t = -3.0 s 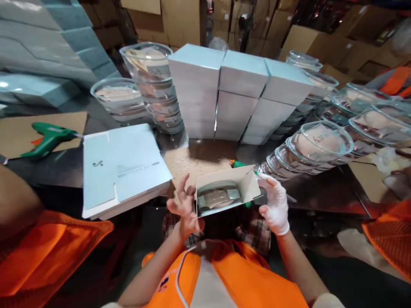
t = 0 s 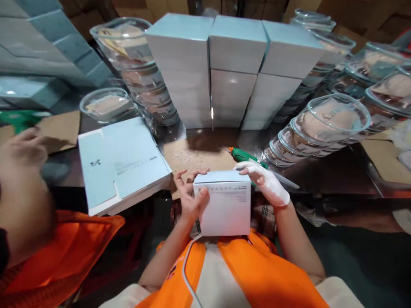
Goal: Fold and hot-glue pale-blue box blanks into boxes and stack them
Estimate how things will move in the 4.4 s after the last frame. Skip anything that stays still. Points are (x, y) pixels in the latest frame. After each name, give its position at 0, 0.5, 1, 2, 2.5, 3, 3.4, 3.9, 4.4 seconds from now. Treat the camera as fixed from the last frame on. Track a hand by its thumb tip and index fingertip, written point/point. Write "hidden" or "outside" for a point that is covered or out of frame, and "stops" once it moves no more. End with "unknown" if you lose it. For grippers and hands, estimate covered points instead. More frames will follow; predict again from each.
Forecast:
pale-blue cardboard box: (223, 204) (224, 204) (229, 200) (301, 18) (297, 12) (309, 22) stops
pale-blue cardboard box: (122, 161) (122, 161) (122, 161) (122, 161) (120, 163) (212, 188) (207, 206) (194, 220) (199, 216)
left hand: (204, 188)/(190, 171) (209, 193)/(211, 190) (213, 185)/(215, 183) (96, 156)/(74, 166) (107, 160)/(95, 169) unknown
right hand: (254, 179)/(239, 174) (238, 190)/(237, 181) (258, 196)/(254, 176) (305, 35)/(334, 12) (310, 16)/(326, 33) (267, 181)/(277, 170) (243, 198)/(234, 189) (223, 208)/(221, 205) (224, 245)/(211, 233)

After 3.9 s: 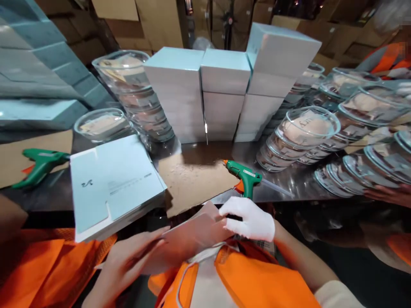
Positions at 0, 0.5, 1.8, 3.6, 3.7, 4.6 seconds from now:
pale-blue cardboard box: (189, 238) (195, 233) (219, 208) (210, 210) (208, 211) (212, 218)
green hot glue gun: (244, 176) (244, 176) (244, 176) (248, 195) (247, 193) (240, 173)
left hand: (162, 243)/(171, 233) (181, 236)/(190, 220) (209, 230)/(197, 214) (208, 209)/(200, 201) (205, 209)/(197, 200) (200, 208)/(185, 190)
right hand: (219, 222)/(217, 219) (221, 263)/(208, 251) (238, 204)/(242, 189) (237, 211)/(244, 212) unknown

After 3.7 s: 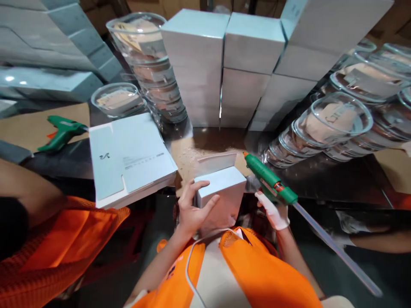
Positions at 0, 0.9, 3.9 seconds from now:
pale-blue cardboard box: (220, 197) (224, 204) (227, 183)
green hot glue gun: (261, 184) (257, 163) (257, 163)
clear lidded glass container: (338, 118) (338, 118) (227, 184)
left hand: (215, 194)/(208, 185) (211, 193)/(197, 174) (204, 205)/(207, 185)

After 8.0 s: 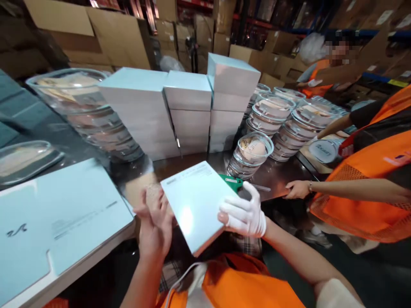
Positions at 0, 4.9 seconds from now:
pale-blue cardboard box: (199, 205) (186, 66)
pale-blue cardboard box: (55, 224) (200, 241)
left hand: (136, 201)/(148, 187) (184, 272)/(178, 241)
right hand: (216, 225)/(212, 225) (220, 219)/(226, 202)

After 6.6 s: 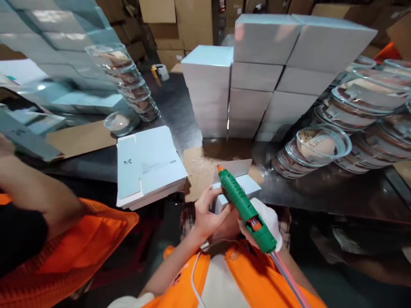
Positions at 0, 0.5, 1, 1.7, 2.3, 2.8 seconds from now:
pale-blue cardboard box: (235, 193) (227, 205) (221, 203) (227, 215) (204, 195) (239, 186)
green hot glue gun: (247, 210) (275, 189) (266, 178) (261, 174) stops
left hand: (231, 201)/(227, 194) (220, 200)/(215, 193) (207, 194)/(205, 185) (207, 194)/(210, 188) (175, 184)/(179, 178) (201, 177)/(199, 164)
right hand: (241, 213)/(244, 218) (261, 198)/(262, 198) (273, 177)/(273, 189) (242, 207)/(236, 189) (268, 197)/(265, 188) (260, 205)/(265, 215)

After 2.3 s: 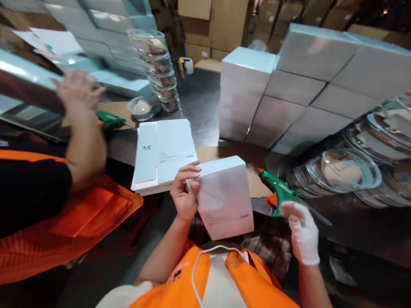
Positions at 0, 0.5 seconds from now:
pale-blue cardboard box: (224, 198) (255, 195)
left hand: (199, 181)/(201, 175) (221, 179)/(218, 165)
right hand: (284, 214)/(279, 203) (273, 220)/(275, 231)

